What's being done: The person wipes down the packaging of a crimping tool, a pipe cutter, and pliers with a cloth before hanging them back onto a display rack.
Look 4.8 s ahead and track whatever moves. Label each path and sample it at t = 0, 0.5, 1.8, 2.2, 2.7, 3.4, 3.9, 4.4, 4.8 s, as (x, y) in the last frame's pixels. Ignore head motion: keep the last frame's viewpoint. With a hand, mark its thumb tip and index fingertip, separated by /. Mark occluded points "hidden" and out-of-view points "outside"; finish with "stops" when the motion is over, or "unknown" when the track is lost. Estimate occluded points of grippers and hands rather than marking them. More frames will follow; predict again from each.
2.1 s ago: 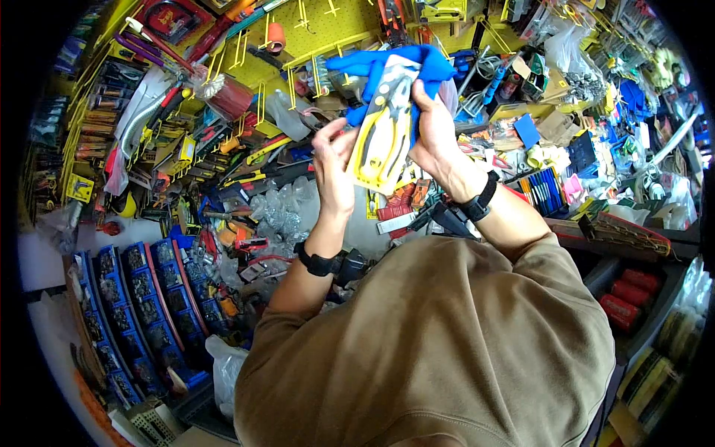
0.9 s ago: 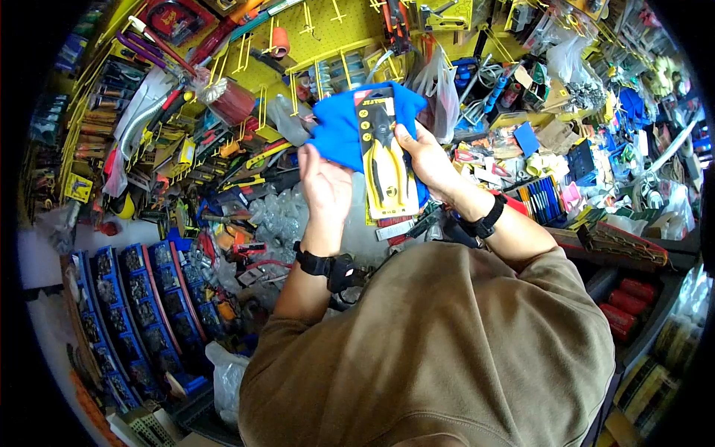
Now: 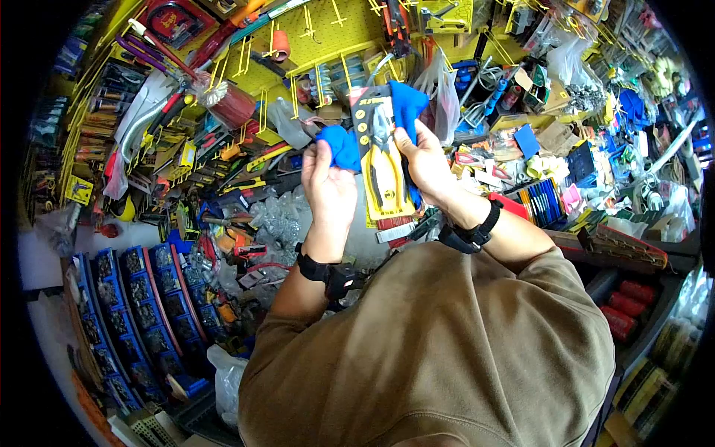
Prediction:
packaged yellow-handled pliers: (380, 153) (387, 157) (376, 160) (278, 144) (270, 110) (379, 17) (402, 6) outside hidden
blue cloth: (402, 114) (399, 105) (393, 83) (436, 172) (336, 208) (428, 139) (447, 128) (281, 45) outside
left hand: (321, 143)/(330, 134) (380, 149)/(376, 112) (337, 145)/(377, 127) (259, 149)/(288, 123) (277, 142)/(230, 117) (380, 76)/(364, 51) (391, 49)/(392, 69) (279, 43)/(282, 16) outside
right hand: (394, 127)/(384, 121) (397, 124)/(389, 114) (383, 138)/(383, 127) (432, 109)/(409, 101) (336, 157)/(337, 145) (444, 76)/(431, 67) (453, 68)/(440, 64) outside unknown

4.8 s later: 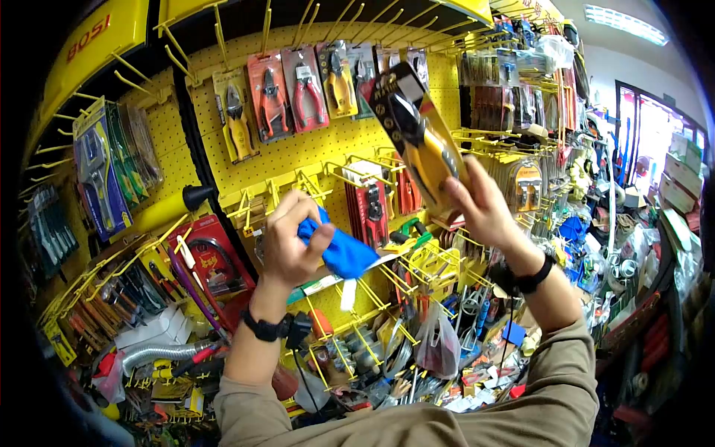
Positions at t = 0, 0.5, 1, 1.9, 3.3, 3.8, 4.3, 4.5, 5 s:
packaged yellow-handled pliers: (421, 140) (392, 51) (383, 48) (352, 72) hidden hidden hidden hidden hidden
blue cloth: (341, 250) (329, 208) (324, 206) (308, 204) (454, 294) (522, 333) (532, 361) (539, 367) (563, 399)
left hand: (336, 221)/(314, 225) (381, 172)/(373, 154) (381, 175)/(368, 175) (380, 174)/(371, 175) (466, 291)/(449, 275) (505, 330)/(504, 323) (529, 340)/(525, 335) (533, 346)/(530, 344) (487, 378)/(483, 376)
right hand: (446, 178)/(453, 177) (412, 59)/(405, 71) (400, 54)/(386, 60) (364, 76)/(359, 85) (464, 300)/(463, 272) (538, 334)/(540, 331) (540, 344)/(533, 339) (544, 355)/(539, 350) (567, 399)/(567, 398)

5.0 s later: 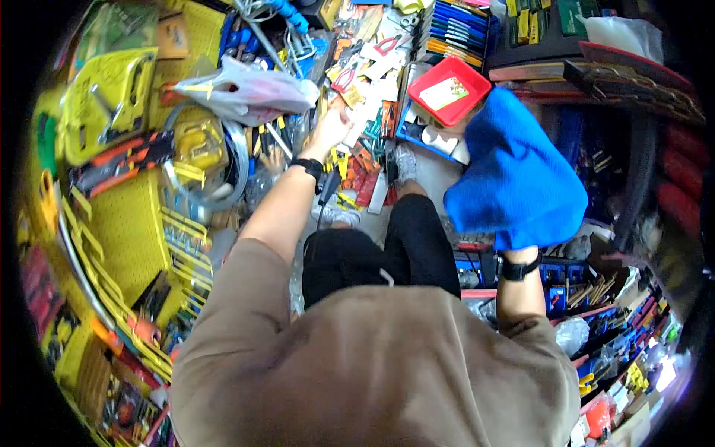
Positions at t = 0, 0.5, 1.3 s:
blue cloth: (516, 177) (492, 175) (475, 170)
left hand: (352, 119)/(344, 116) (363, 129)/(348, 118) (358, 138)/(348, 123)
right hand: (525, 186)/(522, 169) (507, 184)/(510, 175) (493, 184)/(499, 175)

